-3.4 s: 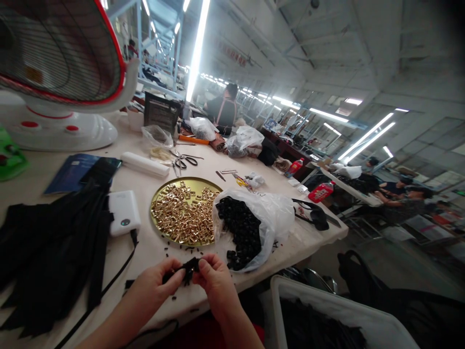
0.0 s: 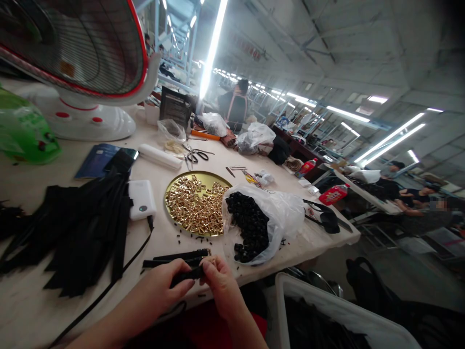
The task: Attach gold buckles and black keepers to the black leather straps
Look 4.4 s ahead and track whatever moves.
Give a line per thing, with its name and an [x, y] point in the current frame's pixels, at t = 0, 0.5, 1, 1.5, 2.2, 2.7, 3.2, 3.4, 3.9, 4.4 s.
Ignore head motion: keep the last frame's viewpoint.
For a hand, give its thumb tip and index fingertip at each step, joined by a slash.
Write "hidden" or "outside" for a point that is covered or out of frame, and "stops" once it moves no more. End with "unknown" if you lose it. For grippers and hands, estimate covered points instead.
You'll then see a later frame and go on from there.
black leather strap: [189, 275] [188, 277] [195, 278] [201, 285] [186, 266] [164, 256] [180, 259] [180, 259] hidden hidden
black leather strap: hidden hidden hidden hidden hidden hidden [151, 207] [182, 234] [192, 251] [191, 256]
small black keeper loop: hidden hidden hidden hidden hidden hidden hidden hidden [231, 228] [210, 251]
left hand: [191, 280]/[192, 278] [187, 286]/[195, 278] [189, 287]/[197, 283] [186, 290]/[195, 284] [190, 268]/[193, 269] [126, 225]/[112, 227] [150, 220]/[154, 213] [179, 240]/[183, 241] [192, 262]/[198, 254] [194, 268]/[197, 264]
right hand: [204, 264]/[206, 271] [199, 272]/[205, 269] [202, 276]/[204, 273] [200, 281]/[204, 279] [198, 265]/[197, 263] [200, 245]/[198, 240] [247, 230]/[244, 225] [241, 225]/[237, 220] [230, 228]/[229, 230] [213, 251]/[215, 254]

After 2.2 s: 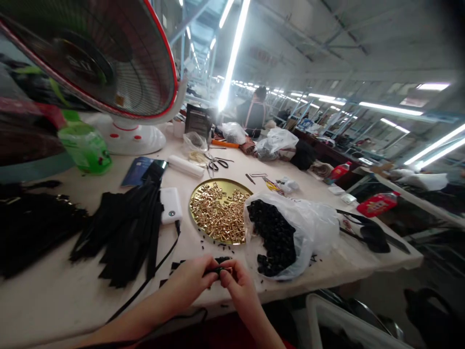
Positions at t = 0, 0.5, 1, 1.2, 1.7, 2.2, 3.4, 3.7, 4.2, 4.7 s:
black leather strap: [217, 269] [195, 258] [209, 262] [209, 262] hidden hidden hidden hidden hidden hidden
black leather strap: hidden hidden [180, 211] [207, 239] [216, 256] [215, 261] [213, 269] [210, 253] [202, 243] [208, 242]
small black keeper loop: hidden hidden hidden hidden [254, 236] [233, 258] [225, 265] [210, 254] hidden hidden
left hand: [215, 273]/[217, 275] [159, 226]/[148, 227] [180, 223]/[182, 217] [204, 244]/[208, 245] [217, 267]/[221, 260] [219, 273]/[221, 269] [211, 279]/[217, 273] [208, 260]/[211, 249] [200, 248]/[198, 257] [216, 251]/[214, 252]
right hand: [222, 270]/[221, 269] [223, 251]/[221, 245] [271, 239]/[267, 233] [264, 234]/[260, 228] [253, 236]/[252, 238] [237, 258]/[238, 262] [225, 267]/[227, 262] [213, 258]/[213, 252] [227, 221]/[227, 221] [215, 249]/[220, 249]

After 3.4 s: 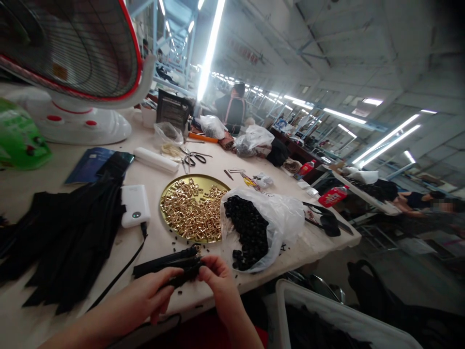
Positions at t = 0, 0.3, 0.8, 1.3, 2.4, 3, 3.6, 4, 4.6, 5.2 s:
black leather strap: [183, 275] [179, 258] [170, 248] [177, 246] [185, 254] [187, 269] [189, 267] [190, 269] stops
small black keeper loop: [196, 269] [180, 259] hidden hidden hidden hidden hidden hidden hidden hidden
small gold buckle: hidden hidden hidden [187, 249] [193, 265] [184, 268] [186, 273] [186, 273] [186, 273] [187, 277]
left hand: [180, 286]/[188, 278] [176, 267]/[182, 253] [167, 255]/[165, 265] [186, 256]/[185, 256] [184, 262]/[181, 275] [191, 276]/[186, 283] [190, 276]/[182, 290] [192, 277]/[185, 288] [191, 279]/[184, 292] [191, 280]/[183, 292]
right hand: [196, 271]/[199, 265] [183, 263]/[183, 256] [202, 220]/[201, 221] [186, 253]/[191, 252] [196, 263]/[198, 257] [190, 268]/[190, 268] [194, 268]/[193, 275] [196, 266]/[193, 278] [191, 274]/[190, 277] [190, 278]/[189, 275]

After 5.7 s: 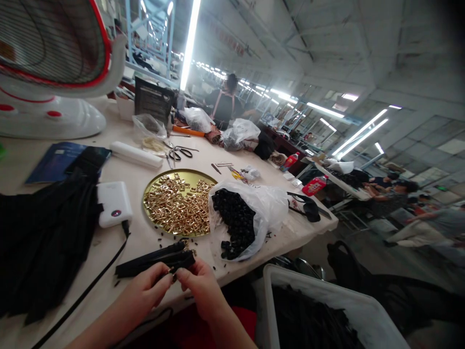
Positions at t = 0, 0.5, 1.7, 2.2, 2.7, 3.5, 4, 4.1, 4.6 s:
black leather strap: [180, 265] [177, 267] [172, 268] [171, 266] [167, 259] [168, 269] [171, 271] [172, 267] [174, 269]
small black keeper loop: hidden hidden hidden [220, 227] [185, 252] [181, 262] [178, 269] [180, 267] hidden
left hand: [177, 275]/[171, 287] [179, 273]/[168, 287] [173, 273]/[172, 277] [175, 271]/[174, 278] [173, 260]/[173, 267] [174, 272]/[171, 283] [174, 275]/[175, 276] [171, 275]/[176, 265] [171, 275]/[168, 280]
right hand: [178, 273]/[176, 272] [180, 272]/[174, 274] [233, 237]/[234, 239] [221, 232]/[219, 231] [188, 254]/[190, 254] [186, 260]/[183, 262] [182, 265]/[182, 264] [183, 264]/[182, 265] [174, 270]/[176, 269]

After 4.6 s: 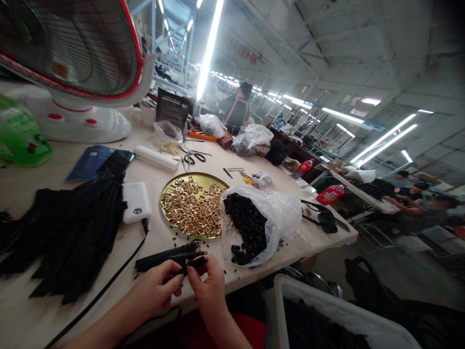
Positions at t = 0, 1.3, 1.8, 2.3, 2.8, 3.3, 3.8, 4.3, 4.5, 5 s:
black leather strap: [189, 267] [182, 284] [183, 287] [182, 291] [180, 298] [174, 343] outside [142, 283] [145, 261] [135, 270]
small black keeper loop: hidden hidden hidden hidden hidden hidden outside [170, 280] [170, 262] [168, 267]
left hand: [186, 272]/[183, 277] [184, 292]/[193, 280] [177, 293]/[184, 294] [174, 296]/[181, 298] [175, 307]/[187, 296] outside/[183, 344] outside [166, 279]/[168, 283] [164, 265]/[168, 264] unknown
right hand: [189, 268]/[191, 267] [192, 279]/[197, 272] [192, 286]/[194, 282] [193, 293]/[186, 293] [195, 292]/[196, 290] [189, 335]/[187, 331] [178, 342]/[184, 331] [179, 277]/[182, 278] [178, 260]/[180, 262] [173, 262]/[178, 265]

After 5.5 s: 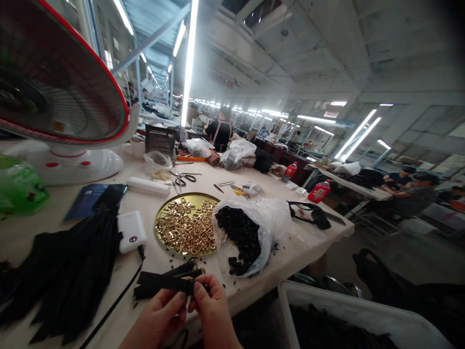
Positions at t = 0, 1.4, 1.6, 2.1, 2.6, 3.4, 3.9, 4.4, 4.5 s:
black leather strap: [169, 282] [153, 293] [169, 275] [181, 289] [180, 273] [161, 271] hidden hidden hidden
black leather strap: hidden hidden hidden hidden hidden [153, 240] [201, 263] [193, 254] [190, 259]
small black keeper loop: [189, 287] [178, 287] hidden hidden hidden hidden hidden hidden hidden
left hand: [189, 291]/[191, 288] [178, 279]/[172, 288] [182, 280]/[180, 308] [179, 294]/[183, 297] [183, 281]/[180, 283] [146, 251]/[149, 243] [198, 263]/[205, 266] [188, 259]/[193, 254] [187, 263]/[190, 260]
right hand: [197, 283]/[195, 287] [184, 280]/[186, 285] [192, 267]/[193, 269] [191, 287]/[192, 283] [188, 269]/[188, 270] [189, 268]/[192, 250] [194, 272]/[189, 266] [243, 252]/[240, 253] [242, 252]/[239, 252]

